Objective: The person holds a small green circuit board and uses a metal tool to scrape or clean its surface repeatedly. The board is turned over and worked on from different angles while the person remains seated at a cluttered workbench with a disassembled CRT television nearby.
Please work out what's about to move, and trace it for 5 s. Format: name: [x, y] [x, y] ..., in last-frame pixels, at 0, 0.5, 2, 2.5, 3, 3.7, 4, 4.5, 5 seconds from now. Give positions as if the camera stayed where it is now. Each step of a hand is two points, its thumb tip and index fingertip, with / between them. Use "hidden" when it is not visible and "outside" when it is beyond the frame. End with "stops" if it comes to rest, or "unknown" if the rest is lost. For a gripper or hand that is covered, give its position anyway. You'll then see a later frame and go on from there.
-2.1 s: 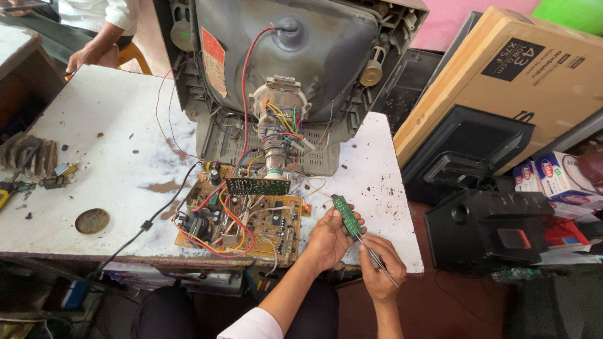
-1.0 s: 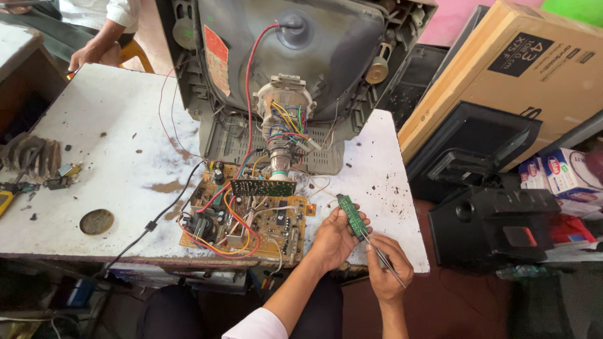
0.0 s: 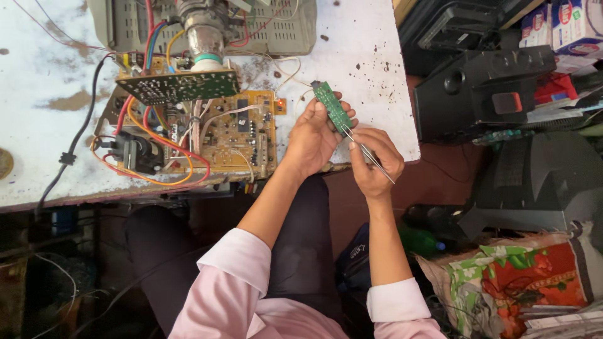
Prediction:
metal tweezers: [370, 156] [371, 156] [368, 157] [369, 156] [370, 151] [367, 147] [366, 145] [361, 133] [357, 128]
right hand: [353, 141]/[356, 134] [356, 137]/[356, 132] [350, 142]/[353, 133] [351, 142]/[353, 133] [355, 137]/[358, 130] [349, 132]/[352, 126] [347, 131]/[351, 122] [342, 119]/[347, 109] [338, 116]/[342, 107]

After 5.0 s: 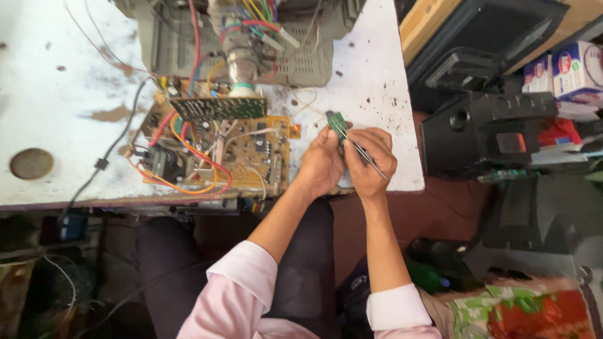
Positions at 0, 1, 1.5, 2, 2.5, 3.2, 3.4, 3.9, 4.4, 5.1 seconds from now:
metal tweezers: [364, 154] [364, 155] [378, 177] [376, 178] [375, 178] [373, 178] [372, 178] [371, 177] stops
right hand: [347, 142]/[351, 134] [347, 141]/[351, 132] [364, 164]/[368, 157] [361, 164]/[364, 157] [360, 162]/[364, 155] [356, 163]/[360, 155] [355, 164]/[359, 155] [356, 163]/[359, 155] [357, 162]/[362, 154] [355, 157]/[358, 149]

